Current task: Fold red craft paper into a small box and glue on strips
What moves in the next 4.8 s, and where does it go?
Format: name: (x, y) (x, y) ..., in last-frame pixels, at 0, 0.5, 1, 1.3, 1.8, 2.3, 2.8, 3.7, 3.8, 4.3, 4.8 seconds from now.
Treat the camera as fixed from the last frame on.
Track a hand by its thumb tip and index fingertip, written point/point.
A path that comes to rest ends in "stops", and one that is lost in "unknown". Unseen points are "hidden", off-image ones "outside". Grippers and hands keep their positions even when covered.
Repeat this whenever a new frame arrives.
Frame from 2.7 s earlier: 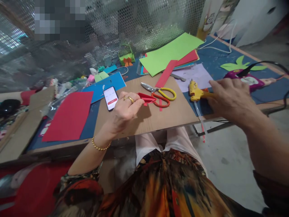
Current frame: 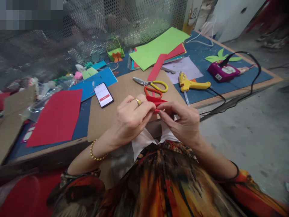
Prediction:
folded red paper box: (155, 102) (157, 108) (152, 101) (151, 102) (151, 103) (144, 89) (132, 76) (132, 80) stops
left hand: (155, 106)/(154, 111) (154, 114)/(154, 114) (150, 110)/(153, 111) (152, 111)/(156, 108) (151, 111)/(151, 111) (143, 97)/(145, 96) (132, 85)/(134, 84) (132, 86)/(134, 88) (131, 86)/(134, 87) (133, 87)/(134, 86) (132, 87)/(135, 90)
right hand: (160, 111)/(157, 112) (162, 114)/(160, 117) (155, 111)/(153, 113) (156, 111)/(153, 113) (157, 111)/(154, 113) (149, 93)/(149, 96) (138, 82)/(138, 86) (135, 87)/(136, 88) (135, 85)/(136, 87) (136, 84)/(137, 88) (137, 83)/(137, 88)

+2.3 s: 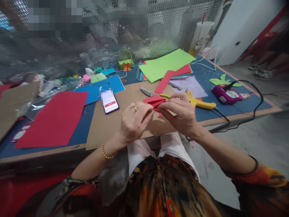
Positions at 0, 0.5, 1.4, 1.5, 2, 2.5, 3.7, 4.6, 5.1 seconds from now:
folded red paper box: (155, 102) (143, 88) (142, 91) (142, 91) (141, 90) (141, 91) (142, 93) stops
left hand: (154, 110)/(156, 109) (142, 97)/(145, 96) (141, 97)/(144, 99) (141, 97)/(144, 99) (143, 98)/(144, 97) (142, 98)/(144, 101) (144, 98)/(146, 97) (140, 98)/(142, 100) (140, 98)/(143, 103)
right hand: (160, 107)/(158, 110) (148, 94)/(148, 98) (145, 98)/(145, 99) (145, 97)/(145, 98) (146, 95)/(146, 99) (148, 95)/(146, 100) (152, 97)/(150, 103) (150, 98)/(149, 104) (149, 97)/(151, 106)

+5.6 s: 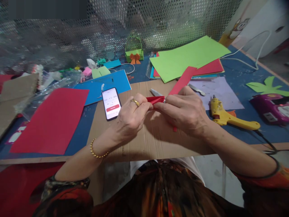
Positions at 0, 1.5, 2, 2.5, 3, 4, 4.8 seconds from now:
folded red paper box: (155, 100) (155, 123) (177, 136) (169, 148) (172, 142) (171, 132) (164, 125)
left hand: (151, 108)/(153, 111) (154, 106)/(153, 110) (179, 116)/(177, 106) (177, 129)/(178, 120) (192, 142)/(191, 125) (184, 149)/(169, 126) (172, 133)/(167, 119)
right hand: (162, 106)/(159, 109) (157, 115)/(157, 108) (189, 144)/(185, 124) (181, 148)/(184, 122) (181, 125)/(186, 123) (197, 126)/(204, 117) (183, 122)/(190, 118)

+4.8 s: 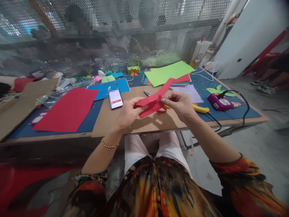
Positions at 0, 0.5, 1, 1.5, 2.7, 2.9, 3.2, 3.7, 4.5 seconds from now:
folded red paper box: (150, 105) (150, 100) (152, 92) (150, 97) (150, 95) (150, 94) (149, 91) stops
left hand: (154, 106)/(152, 103) (149, 100)/(153, 94) (151, 94)/(148, 87) (150, 95)/(150, 95) (149, 95)/(147, 89) (149, 95)/(146, 88) (144, 93)/(145, 92) stops
right hand: (159, 100)/(166, 102) (155, 93)/(156, 95) (155, 92)/(157, 91) (155, 95)/(155, 94) (157, 92)/(157, 94) (159, 90)/(157, 91) (160, 88)/(158, 88) (163, 90)/(158, 89) (165, 90)/(156, 86)

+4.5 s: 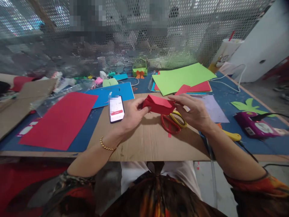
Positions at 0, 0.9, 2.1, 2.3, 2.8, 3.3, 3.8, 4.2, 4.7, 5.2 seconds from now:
folded red paper box: (159, 104) (160, 111) (149, 110) (149, 112) (149, 119) (150, 122) stops
long red paper strip: (182, 91) (182, 91) (182, 91) (182, 91) (182, 91) (182, 96) hidden (144, 162) (150, 162) (149, 158)
left hand: (151, 107)/(155, 103) (164, 118)/(164, 100) (154, 108)/(152, 99) unknown
right hand: (179, 104)/(167, 99) (171, 112)/(165, 110) (189, 84)/(187, 86) (195, 74)/(192, 78) (194, 86)/(192, 89) (197, 82)/(200, 84) (176, 120)/(180, 123) (160, 150)/(163, 152) (174, 150)/(173, 153) (168, 150)/(167, 153)

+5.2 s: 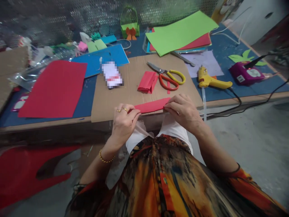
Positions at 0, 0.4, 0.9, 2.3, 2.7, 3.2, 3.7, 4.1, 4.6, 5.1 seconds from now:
left hand: (140, 112)/(142, 112) (136, 112)/(137, 115) (135, 113)/(135, 117) (130, 106)/(130, 109) (130, 106)/(130, 108) (134, 109)/(138, 111) (155, 124)/(153, 101) (153, 123)/(156, 102) (150, 121)/(153, 103) (149, 120)/(151, 104)
right hand: (166, 106)/(166, 111) (168, 105)/(169, 110) (168, 104)/(173, 108) (169, 102)/(172, 104) (169, 103)/(171, 104) (171, 101)/(169, 105) (161, 114)/(157, 104) (162, 115)/(160, 104) (162, 115)/(166, 99) (156, 122)/(155, 106)

